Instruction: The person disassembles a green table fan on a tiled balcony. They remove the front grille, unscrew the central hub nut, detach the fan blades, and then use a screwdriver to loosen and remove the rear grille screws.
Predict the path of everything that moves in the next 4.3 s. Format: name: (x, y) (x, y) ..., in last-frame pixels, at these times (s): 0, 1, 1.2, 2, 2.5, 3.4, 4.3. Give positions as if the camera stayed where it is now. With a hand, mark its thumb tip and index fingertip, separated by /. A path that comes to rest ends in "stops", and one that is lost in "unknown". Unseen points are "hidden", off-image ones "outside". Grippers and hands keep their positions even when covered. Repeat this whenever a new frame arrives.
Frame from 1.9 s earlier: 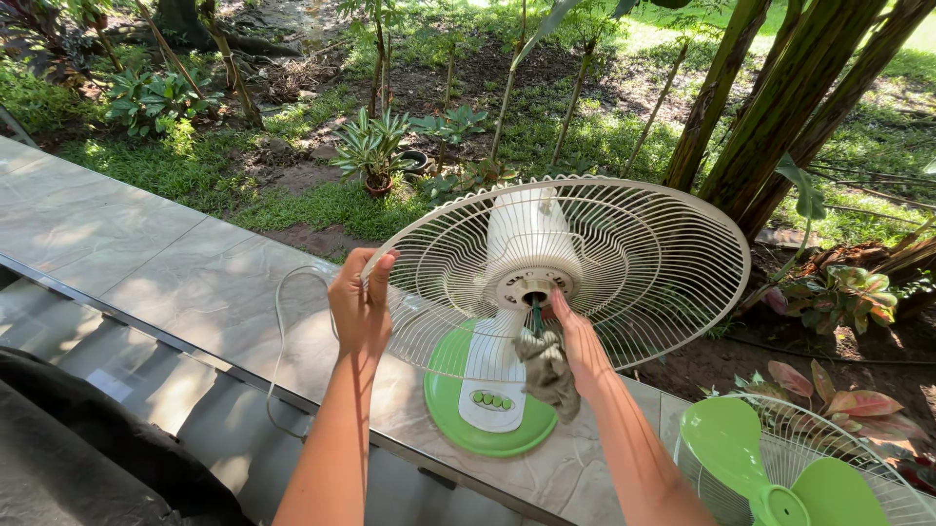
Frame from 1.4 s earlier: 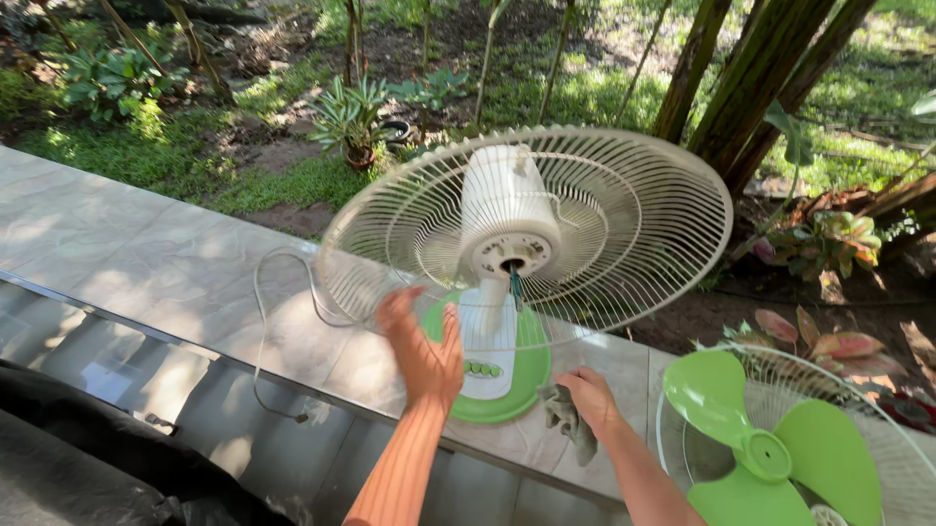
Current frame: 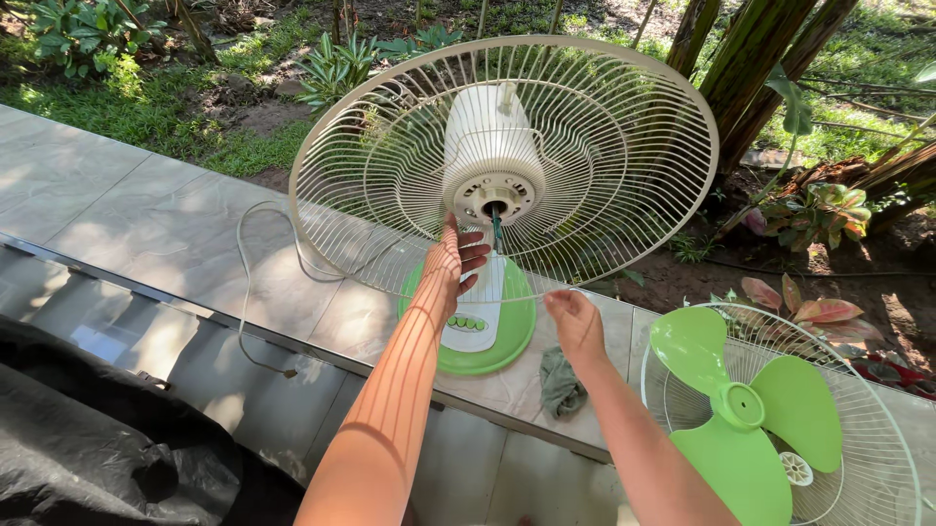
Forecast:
left hand: (449, 212)/(483, 238) (456, 197)/(436, 180) (452, 197)/(434, 183) (434, 191)/(413, 159) (303, 156)/(314, 151) (299, 159)/(313, 169) (295, 165)/(313, 169)
right hand: (550, 301)/(551, 300) (464, 211)/(511, 223) (462, 211)/(507, 221) (465, 208)/(509, 214) (466, 208)/(510, 219) (529, 183)/(504, 225) (525, 200)/(479, 237)

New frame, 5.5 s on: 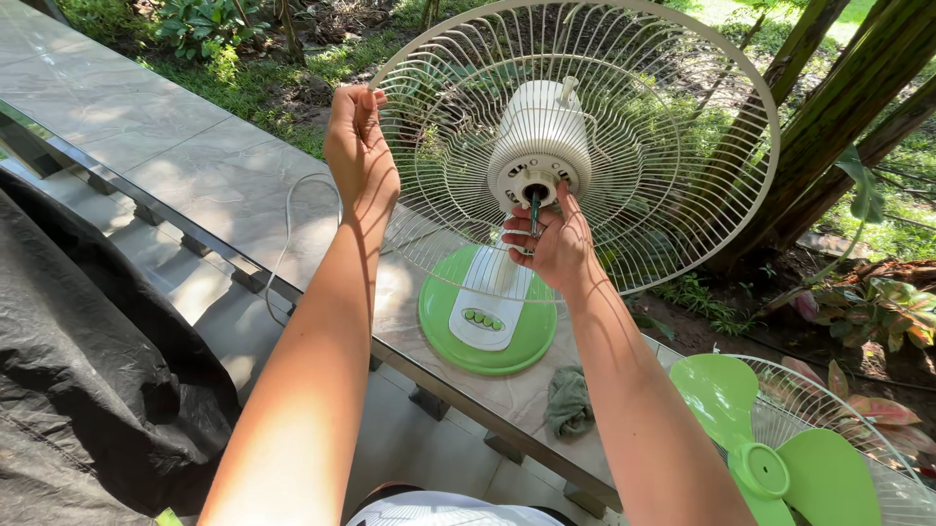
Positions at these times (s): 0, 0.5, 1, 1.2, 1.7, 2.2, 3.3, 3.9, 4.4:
green and white table fan with rear wire grille: (537, 181) (540, 182) (537, 174) (530, 180) (528, 195) stops
left hand: (368, 93)/(379, 103) (366, 89)/(378, 98) (359, 96)/(341, 71) (416, 141)/(367, 127) (516, 196)/(508, 226) (524, 192)/(518, 236) (521, 189)/(519, 221) stops
right hand: (567, 183)/(516, 214) (568, 183)/(519, 215) (574, 189)/(529, 215) (578, 195)/(535, 224) (597, 165)/(600, 177) (568, 183)/(588, 176) (533, 195)/(549, 231) (526, 194)/(548, 232) (524, 199)/(542, 224)

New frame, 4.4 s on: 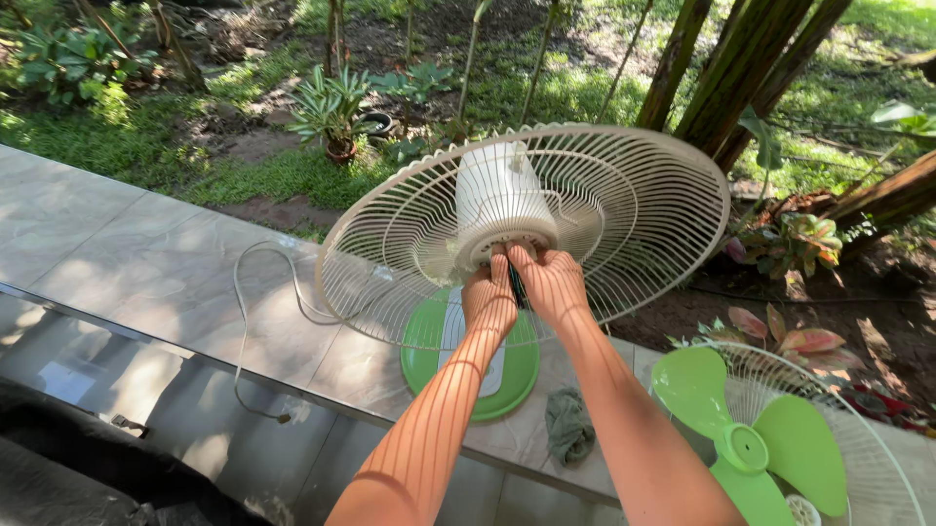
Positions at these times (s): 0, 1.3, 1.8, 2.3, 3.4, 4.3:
left hand: (501, 246)/(508, 274) (420, 175)/(409, 171) (420, 184)/(412, 179) (431, 196)/(412, 172) (509, 252)/(517, 286) (492, 240)/(498, 270)
right hand: (509, 252)/(529, 270) (495, 247)/(501, 267) (499, 251)/(530, 277) (558, 246)/(501, 274) (621, 270)/(617, 258) (534, 238)/(516, 239)

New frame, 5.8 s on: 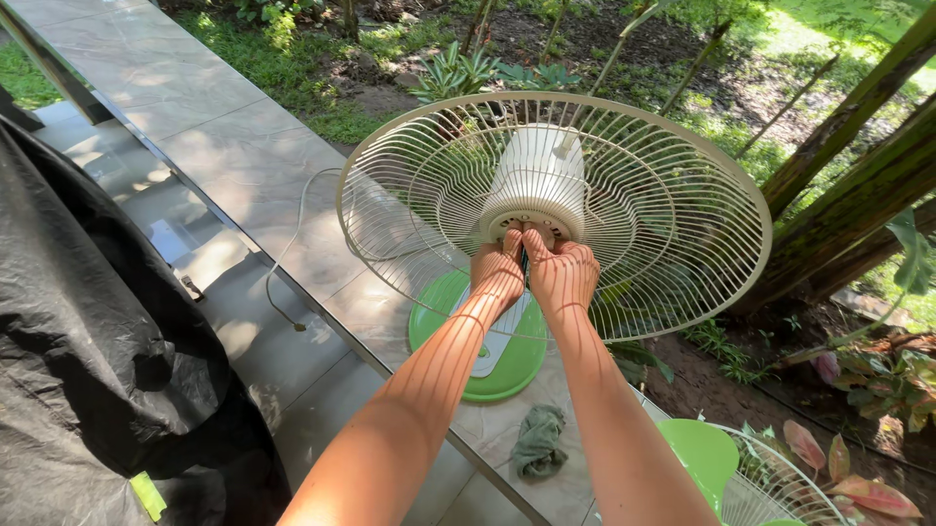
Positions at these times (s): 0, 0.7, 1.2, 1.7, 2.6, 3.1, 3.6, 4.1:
left hand: (517, 226)/(514, 251) (517, 209)/(531, 256) (527, 211)/(527, 248) (539, 222)/(521, 263) (527, 209)/(543, 257) (528, 235)/(535, 252) (521, 239)/(522, 248) (520, 235)/(520, 247)
right hand: (526, 237)/(547, 264) (524, 218)/(543, 245) (529, 220)/(516, 251) (525, 228)/(515, 258) (522, 224)/(525, 256) (548, 243)/(536, 263) (538, 246)/(539, 249) (529, 229)/(537, 244)

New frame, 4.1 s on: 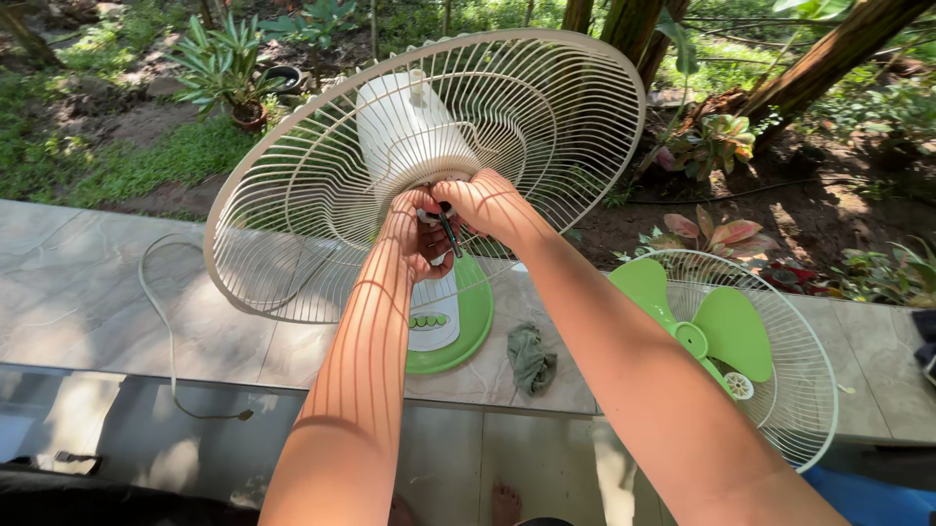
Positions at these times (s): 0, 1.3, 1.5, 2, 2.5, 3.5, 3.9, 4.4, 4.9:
green and white table fan with rear wire grille: (431, 193) (418, 196) (417, 199) (420, 195) (423, 201) (415, 198) (412, 198) (424, 198) (424, 198)
left hand: (434, 206)/(440, 216) (418, 190)/(428, 224) (413, 185)/(429, 205) (422, 184)/(441, 229) (429, 202)/(446, 245) (422, 207)/(437, 243) (419, 209)/(435, 245) (442, 292)/(456, 292) (495, 370)/(492, 367)
right hand: (440, 195)/(453, 204) (423, 206)/(465, 217) (423, 206)/(459, 219) (426, 207)/(464, 206) (451, 210)/(459, 214) (435, 211)/(442, 217) (432, 213)/(445, 224) (496, 261)/(504, 268) (525, 348)/(533, 352)

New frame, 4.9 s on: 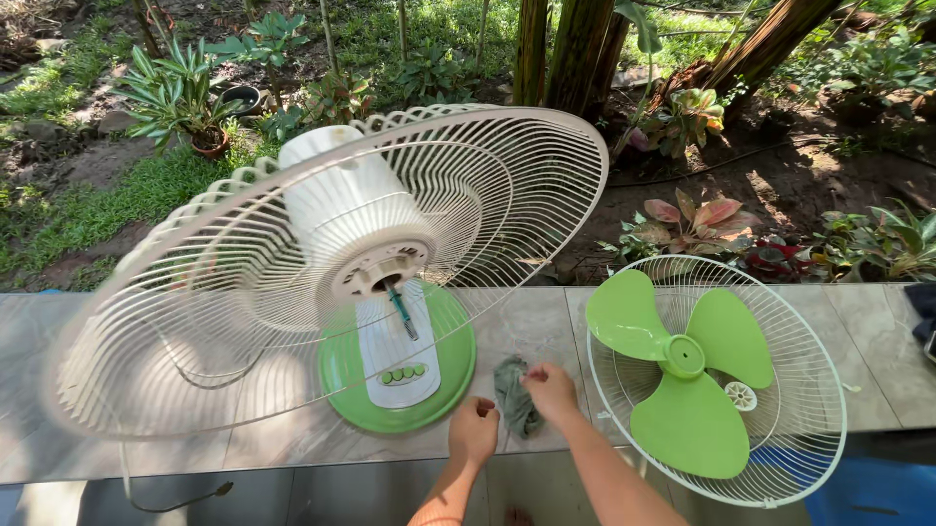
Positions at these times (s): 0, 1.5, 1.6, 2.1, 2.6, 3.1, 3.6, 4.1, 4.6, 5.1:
green and white table fan with rear wire grille: (376, 269) (376, 269) (376, 269) (369, 270) (363, 284) (328, 321) (320, 304) (319, 305) (319, 300) (337, 287)
grey-green cleaning cloth: (516, 394) (455, 300) (421, 295) (396, 318) (402, 332) (390, 307) (397, 296) (397, 300) (398, 297) (427, 277)
left hand: (493, 410)/(490, 405) (435, 362)/(418, 316) (407, 332)/(397, 293) (344, 317)/(322, 282) (357, 300)/(341, 264) (326, 200)/(286, 138) (313, 174)/(291, 143) (300, 178)/(298, 167) (311, 181)/(300, 157) (301, 182)/(284, 153)
right hand: (523, 378)/(532, 380) (496, 267)/(501, 258) (457, 259)/(469, 251) (419, 295)/(413, 262) (425, 241)/(392, 243) (417, 227)/(369, 262) (405, 242)/(385, 257) (394, 252)/(386, 265) (396, 250)/(386, 268) (425, 295)/(426, 252)

